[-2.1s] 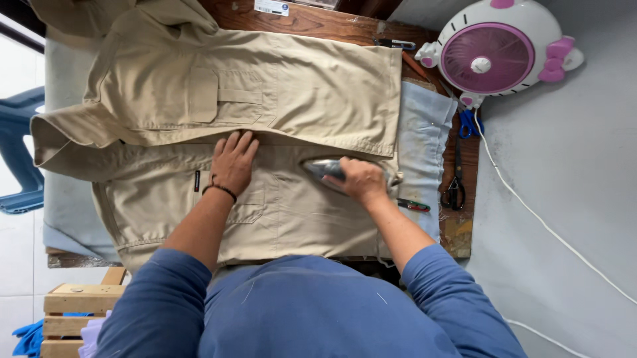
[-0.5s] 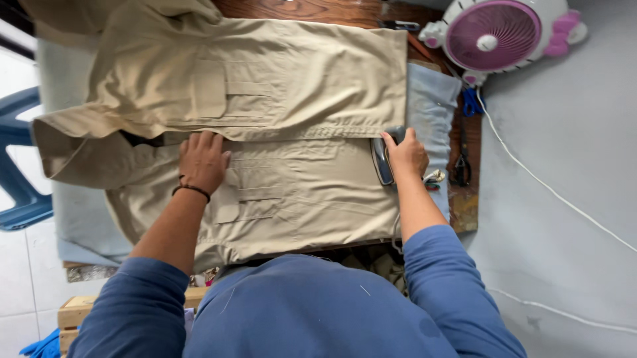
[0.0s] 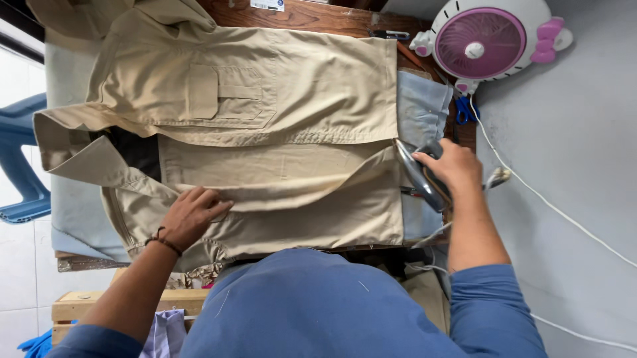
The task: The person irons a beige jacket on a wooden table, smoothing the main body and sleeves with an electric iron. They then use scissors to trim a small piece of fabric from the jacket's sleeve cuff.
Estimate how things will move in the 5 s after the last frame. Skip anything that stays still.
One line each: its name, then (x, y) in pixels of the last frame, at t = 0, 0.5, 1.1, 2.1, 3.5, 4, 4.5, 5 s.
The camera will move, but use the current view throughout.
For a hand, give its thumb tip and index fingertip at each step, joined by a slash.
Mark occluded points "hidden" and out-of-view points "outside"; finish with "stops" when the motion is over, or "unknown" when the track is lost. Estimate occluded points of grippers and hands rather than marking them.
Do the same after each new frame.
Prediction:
grey electric iron: (425, 174) (352, 131) (343, 136) (355, 127) (186, 148) (297, 146) (369, 151) (425, 124)
left hand: (218, 207)/(226, 205) (222, 247)/(218, 243) (151, 122)/(106, 140) (279, 145)/(277, 147) (188, 193)/(178, 190) (194, 190)/(176, 191) (288, 177)/(289, 149) (362, 164)/(363, 160)
right hand: (414, 154)/(436, 155) (346, 141)/(363, 123) (339, 142)/(358, 130) (347, 130)/(370, 121) (169, 157)/(190, 145) (287, 148)/(308, 140) (360, 147)/(382, 147) (421, 117)/(442, 119)

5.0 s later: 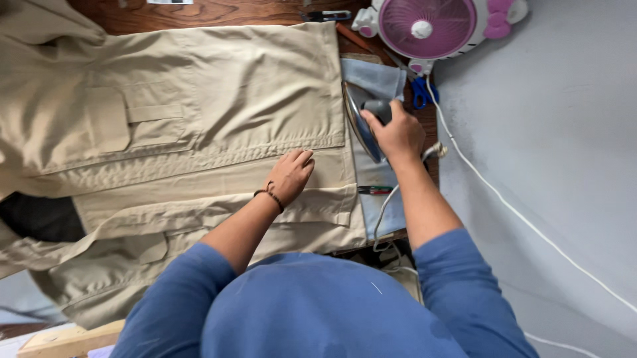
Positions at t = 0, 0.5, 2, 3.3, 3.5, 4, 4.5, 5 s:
grey electric iron: (369, 121) (396, 160) (279, 151) (215, 169) (210, 170) (203, 171) (161, 176) (99, 187)
beige jacket: (164, 159) (183, 166) (183, 158) (176, 162) stops
left hand: (309, 169)/(310, 165) (326, 145)/(323, 146) (229, 226)/(220, 209) (214, 354)/(215, 343) (211, 350)/(214, 342) (200, 345)/(199, 335) (154, 330)/(154, 323) (143, 343)/(145, 340)
right hand: (364, 115)/(388, 113) (392, 156)/(413, 162) (267, 161)/(288, 138) (202, 178)/(220, 154) (200, 178)/(216, 154) (194, 177)/(213, 157) (153, 182)/(171, 163) (77, 200)/(95, 176)

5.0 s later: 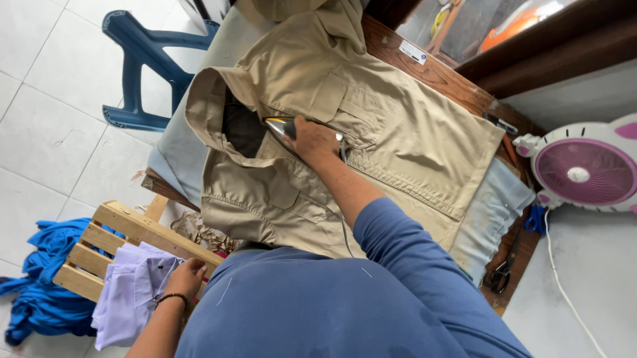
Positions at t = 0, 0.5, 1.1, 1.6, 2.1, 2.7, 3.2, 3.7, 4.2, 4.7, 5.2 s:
grey electric iron: (299, 136) (310, 141) (427, 192) (416, 150) (381, 132) (383, 124) (383, 122) (379, 122) (397, 92) (428, 102) (469, 130)
left hand: (206, 267)/(206, 266) (204, 248)/(203, 246) (316, 185)/(323, 175) (343, 184)/(348, 165) (331, 133)/(322, 98) (321, 118)/(317, 105) (292, 94)/(293, 98) (309, 100)/(303, 100) (316, 128)/(300, 91) (315, 136)/(301, 90) (315, 133)/(303, 89)
right hand: (282, 136)/(301, 128) (290, 141)/(308, 132) (421, 184)/(442, 190) (410, 143)/(431, 150) (372, 135)/(388, 128) (376, 125)/(396, 124) (375, 124)/(397, 124) (374, 126)/(394, 122) (391, 85)/(410, 85) (426, 90)/(442, 99) (471, 115)/(484, 128)

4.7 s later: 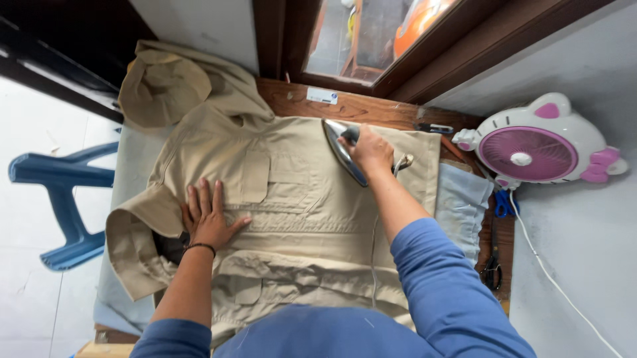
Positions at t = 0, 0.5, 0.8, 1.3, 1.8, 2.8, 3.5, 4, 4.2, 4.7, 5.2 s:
grey electric iron: (347, 148) (399, 155) (420, 158) (400, 215) (371, 224) (349, 259) (364, 224) (240, 228) (225, 240) (368, 235) (448, 243)
beige jacket: (274, 214) (278, 207) (276, 209) (274, 214) (275, 225) (279, 225) (270, 229) (279, 219) (287, 219) (273, 213) (278, 212)
left hand: (251, 219)/(219, 180) (252, 214)/(223, 175) (250, 217)/(217, 181) (253, 220)/(220, 181) (241, 250)/(232, 238) (249, 224)/(247, 219) (225, 189)/(220, 187) (119, 273)/(88, 262) (118, 279)/(104, 254) (126, 205)/(143, 202) (150, 210)/(139, 192)
right hand: (339, 139)/(360, 140) (395, 142)/(413, 148) (416, 144)/(435, 150) (394, 215)/(416, 215) (362, 235)/(384, 227) (338, 273)/(357, 263) (351, 210)/(375, 210) (226, 233)/(247, 219) (210, 247)/(229, 233) (361, 224)/(384, 219) (448, 223)/(470, 228)

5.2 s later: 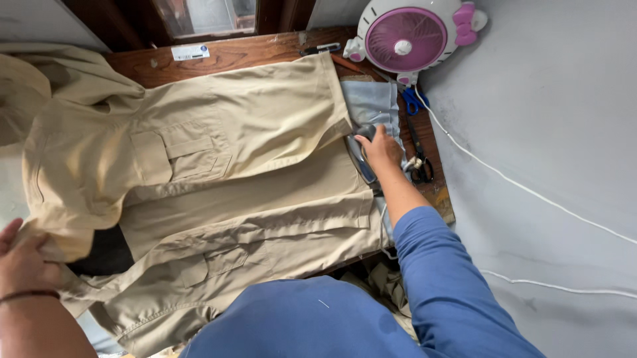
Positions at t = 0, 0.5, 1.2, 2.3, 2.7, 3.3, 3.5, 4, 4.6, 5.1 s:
beige jacket: (199, 189) (230, 223) (150, 319) (115, 302) (97, 321) (101, 288) (118, 277) (156, 260) (117, 267) (115, 267)
left hand: (44, 232)/(21, 218) (248, 306)/(252, 298) outside unknown
right hand: (356, 135)/(379, 133) (326, 147)/(329, 138) (173, 203)/(175, 195) (262, 278)/(264, 271) (258, 139)/(246, 134) (341, 168)/(339, 164) (338, 169)/(337, 166) (340, 186)/(336, 168) (341, 172)/(357, 154) (335, 180)/(334, 155)

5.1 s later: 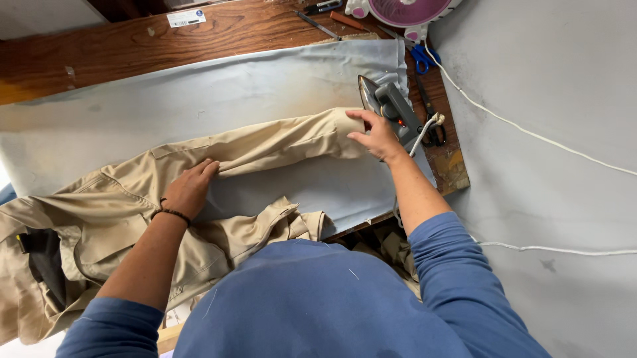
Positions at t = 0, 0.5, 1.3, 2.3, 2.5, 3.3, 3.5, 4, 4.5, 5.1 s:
beige jacket: (139, 224) (143, 215) (133, 208) (116, 215) (119, 204) (123, 250) (113, 259) (199, 252) (205, 204) (163, 216)
left hand: (203, 185)/(216, 162) (336, 138)/(332, 93) (316, 83)/(319, 58) (333, 89)/(333, 62) (347, 87)/(340, 85) (299, 207)/(304, 133) (300, 202)/(310, 154) (341, 131)/(342, 120) (232, 139)/(225, 133) (134, 156)/(133, 157)
right hand: (349, 136)/(347, 110) (337, 109)/(357, 82) (324, 76)/(334, 76) (367, 105)/(381, 76) (369, 107)/(384, 80) (321, 189)/(318, 158) (322, 198)/(320, 172) (360, 164)/(378, 107) (388, 86)/(393, 84) (359, 90)/(367, 92)

